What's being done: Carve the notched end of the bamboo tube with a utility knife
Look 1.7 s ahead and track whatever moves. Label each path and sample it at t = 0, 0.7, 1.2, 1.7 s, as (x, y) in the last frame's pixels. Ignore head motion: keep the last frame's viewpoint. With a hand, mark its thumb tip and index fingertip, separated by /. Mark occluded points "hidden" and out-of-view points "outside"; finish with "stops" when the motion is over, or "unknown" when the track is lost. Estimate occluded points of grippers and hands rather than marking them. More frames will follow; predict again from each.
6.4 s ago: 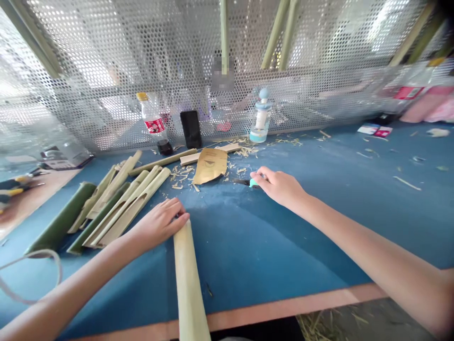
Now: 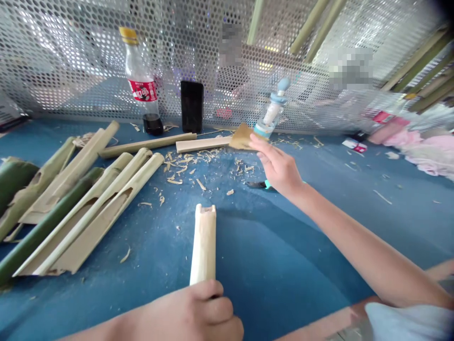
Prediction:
teal and black utility knife: (267, 185) (281, 183) (320, 181) (309, 186)
tan sandpaper sheet: (243, 138) (277, 165) stops
right hand: (255, 160)/(243, 147) (279, 190)/(278, 182) (315, 168)/(305, 172) (300, 180)/(294, 176)

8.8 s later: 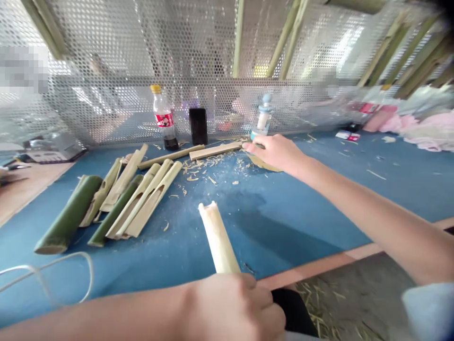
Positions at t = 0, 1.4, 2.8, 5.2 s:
pale notched bamboo tube: (222, 251) (307, 296) (224, 198) hidden
teal and black utility knife: (258, 145) (302, 188) (264, 175) (287, 163)
left hand: outside (259, 216)/(258, 223) (220, 209)/(206, 205) unknown
right hand: (246, 148)/(256, 154) (276, 262)/(257, 213) (263, 181)/(263, 175) (287, 170)/(279, 162)

